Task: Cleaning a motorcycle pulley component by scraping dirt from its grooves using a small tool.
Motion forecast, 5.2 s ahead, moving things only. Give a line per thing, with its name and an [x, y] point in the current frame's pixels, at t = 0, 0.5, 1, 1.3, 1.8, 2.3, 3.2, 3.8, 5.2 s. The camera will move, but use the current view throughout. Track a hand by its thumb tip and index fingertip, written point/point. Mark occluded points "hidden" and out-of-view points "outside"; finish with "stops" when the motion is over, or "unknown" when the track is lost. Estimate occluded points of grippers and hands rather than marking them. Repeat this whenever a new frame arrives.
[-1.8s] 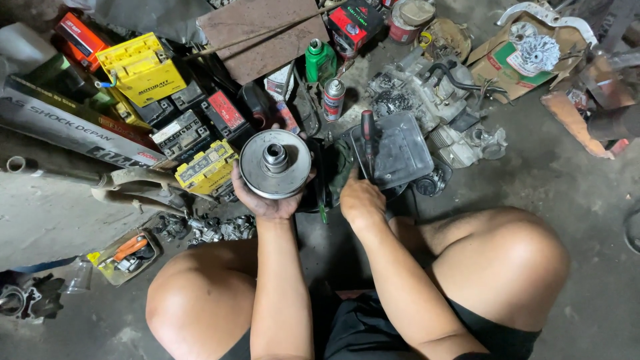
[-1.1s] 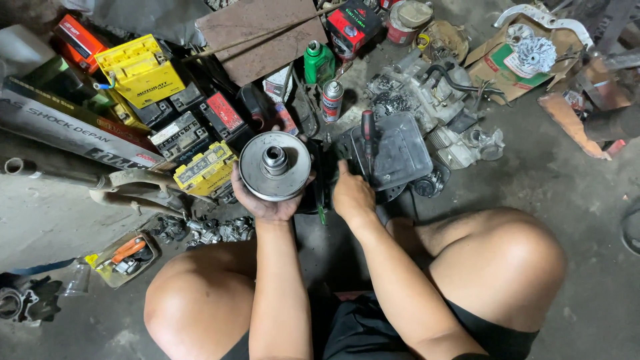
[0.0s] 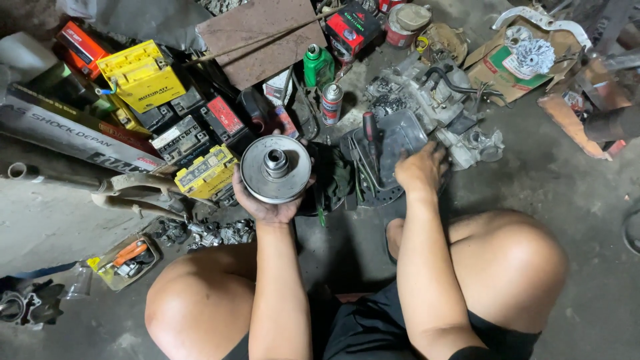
steel pulley half with long shaft: [276, 168] [279, 168] [281, 168] [282, 169] [286, 169] [284, 169] [285, 168] [288, 168] [290, 174]
steel pulley half with hollow hub: [276, 169] [279, 169] [281, 169] [282, 169] [286, 169] [283, 169] [285, 169] [287, 169] [315, 170]
grey plastic tray: [402, 146] [391, 151] [392, 152] [394, 153] [402, 149] [397, 152] [397, 152] [387, 158] [368, 156]
red and black screwdriver: [372, 138] [364, 143] [395, 144] [397, 145] [405, 137] [400, 145] [400, 145] [392, 148] [386, 146]
left hand: [240, 157]/[282, 129] [240, 158]/[281, 129] [239, 162]/[281, 131] [241, 163]/[282, 132] [241, 159]/[282, 134] [242, 161]/[281, 138] [248, 162]/[286, 140] [243, 160]/[285, 140] [282, 142]/[299, 155]
right hand: [404, 150]/[432, 143] [419, 167]/[437, 145] [413, 161]/[440, 146] [410, 154]/[436, 145] [374, 156]/[389, 149] [351, 193]/[351, 192] [348, 190]/[347, 188] [354, 183]/[363, 170] [306, 210]/[317, 126]

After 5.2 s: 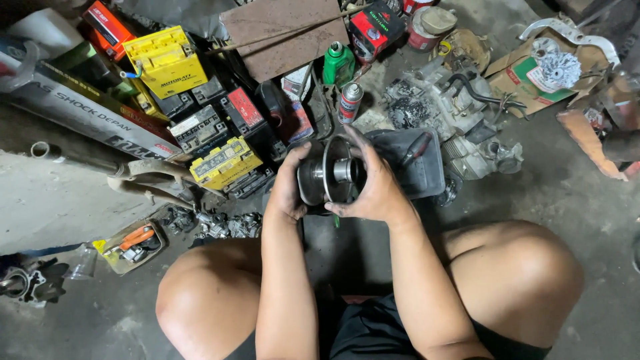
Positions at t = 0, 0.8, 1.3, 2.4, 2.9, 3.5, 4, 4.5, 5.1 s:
steel pulley half with long shaft: [311, 173] [327, 162] [304, 164] [301, 175] [305, 176] [310, 168] [322, 163] [330, 164] [336, 159]
steel pulley half with hollow hub: [338, 171] [354, 164] [385, 159] [376, 172] [377, 168] [367, 156] [363, 151] [370, 151] [382, 149]
left hand: [306, 140]/[321, 155] [344, 172]/[327, 131] [330, 185]/[298, 130] [261, 172]/[302, 130] [261, 173]/[306, 132] [278, 141]/[293, 137] [286, 137]/[307, 151] [294, 135]/[315, 145] [294, 142]/[309, 141]
right hand: [327, 210]/[345, 126] [329, 212]/[342, 137] [414, 148]/[376, 139] [429, 149]/[372, 152] [423, 151]/[369, 145] [396, 151]/[369, 135] [384, 148]/[365, 137] [396, 151]/[371, 136] [411, 142]/[384, 127]

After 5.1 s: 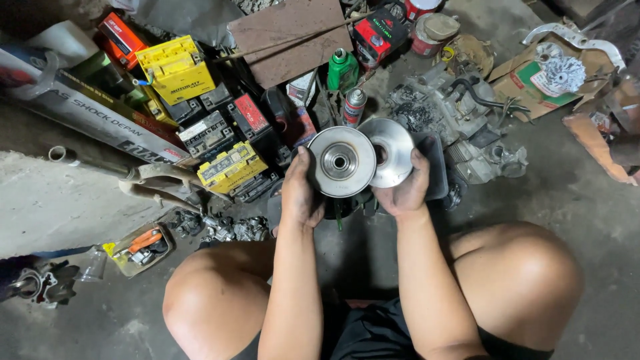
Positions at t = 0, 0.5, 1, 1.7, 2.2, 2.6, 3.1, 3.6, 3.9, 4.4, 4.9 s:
steel pulley half with long shaft: [340, 162] [318, 154] [313, 152] [281, 166] [272, 172] [271, 171] [271, 169] [272, 170] [272, 170] [275, 169] [277, 168]
steel pulley half with hollow hub: [386, 153] [363, 155] [353, 159] [374, 155] [349, 164] [320, 170] [315, 173] stops
left hand: [299, 145]/[314, 145] [282, 150]/[294, 144] [277, 151]/[289, 142] [253, 159]/[281, 160] [239, 161]/[269, 169] [232, 159]/[266, 161] [237, 161]/[264, 150] [240, 162]/[261, 149] [243, 166]/[261, 152] [244, 166]/[265, 151] [247, 164]/[268, 147]
right hand: [415, 146]/[388, 130] [336, 190]/[385, 117] [331, 192]/[370, 122] [409, 149]/[370, 138] [349, 162]/[348, 158] [322, 173]/[320, 168] [316, 192]/[320, 175] [311, 175]/[316, 169] [315, 176]/[320, 171] [307, 184]/[325, 170] [339, 209]/[348, 204]

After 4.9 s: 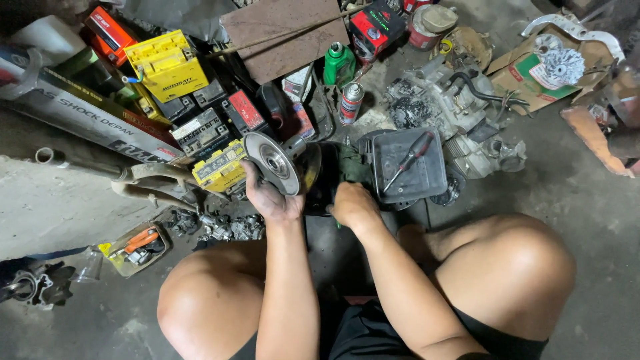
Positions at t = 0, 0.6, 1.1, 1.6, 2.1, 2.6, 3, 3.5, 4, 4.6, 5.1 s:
steel pulley half with long shaft: [272, 164] [274, 164] [287, 156] [301, 156] [317, 156] [312, 162] [316, 160] [303, 160] [303, 162] [288, 162] [295, 162]
dirty green-handled toothbrush: [338, 222] [346, 190] [350, 184] [361, 144] [360, 134] [350, 136] [352, 132] [333, 161] [342, 163] [342, 191] [330, 205]
left hand: [241, 160]/[262, 143] [242, 160]/[263, 143] [243, 157]/[267, 141] [260, 149]/[272, 141] [261, 148]/[286, 145] [288, 154]/[305, 148] [294, 157]/[306, 149] [285, 155]/[297, 147] [280, 155]/[294, 148] [267, 154]/[284, 148] [268, 156]/[284, 150]
right hand: [336, 205]/[345, 199] [345, 197]/[353, 178] [357, 192]/[358, 189] [359, 149]/[361, 156] [348, 152]/[346, 153] [343, 154]/[340, 154] [365, 141]/[353, 145] [341, 167]/[341, 159] [344, 173]/[344, 166] [348, 196]/[345, 193] [339, 214]/[335, 211]

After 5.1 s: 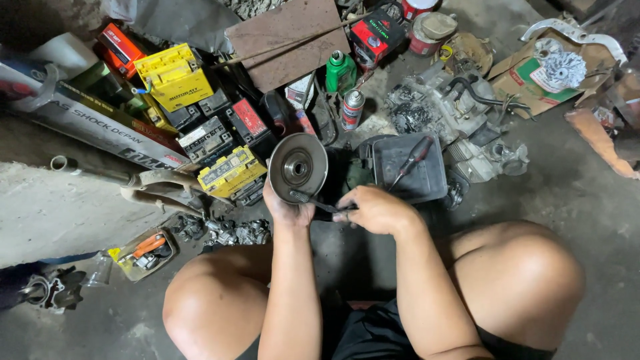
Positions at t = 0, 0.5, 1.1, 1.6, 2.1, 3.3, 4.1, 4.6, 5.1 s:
dirty green-handled toothbrush: [327, 207] [332, 200] [323, 192] [336, 165] [338, 169] [333, 192] [348, 180] [345, 185] [358, 159]
left hand: [271, 163]/[287, 157] [274, 164]/[291, 158] [281, 164]/[298, 156] [280, 161]/[300, 156] [273, 160]/[290, 156] [263, 162]/[282, 160] [271, 155]/[278, 150] [268, 159]/[275, 152] [259, 162]/[273, 153]
right hand: [341, 219]/[337, 216] [349, 210]/[346, 206] [336, 203]/[336, 202] [345, 177]/[346, 174] [343, 179]/[345, 173] [333, 204]/[342, 216] [354, 190]/[360, 189] [346, 188]/[356, 190] [369, 174]/[365, 168]

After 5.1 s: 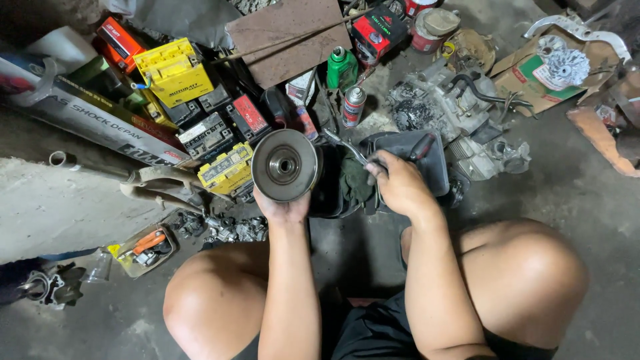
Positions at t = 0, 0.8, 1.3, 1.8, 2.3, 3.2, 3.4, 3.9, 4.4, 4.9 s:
steel pulley half with long shaft: [285, 165] [288, 163] [309, 167] [307, 166] [303, 168] [307, 168] [305, 165] [299, 166] [305, 161] [308, 157]
dirty green-handled toothbrush: [359, 156] [333, 179] [330, 171] [342, 155] [342, 153] [339, 173] [335, 188] [336, 189] [338, 179] [337, 166]
left hand: [258, 159]/[272, 149] [263, 161]/[278, 152] [274, 157]/[298, 150] [274, 157]/[297, 153] [269, 158]/[291, 157] [266, 160]/[281, 150] [263, 160]/[278, 150] [256, 162]/[278, 149] [260, 155]/[284, 143] [265, 150]/[283, 141]
right hand: [370, 170]/[366, 165] [349, 185]/[347, 180] [344, 182]/[341, 177] [356, 166]/[351, 161] [361, 164]/[356, 160] [342, 183]/[337, 178] [343, 201]/[339, 202] [342, 203]/[334, 189] [342, 191]/[337, 183] [343, 180]/[339, 185]

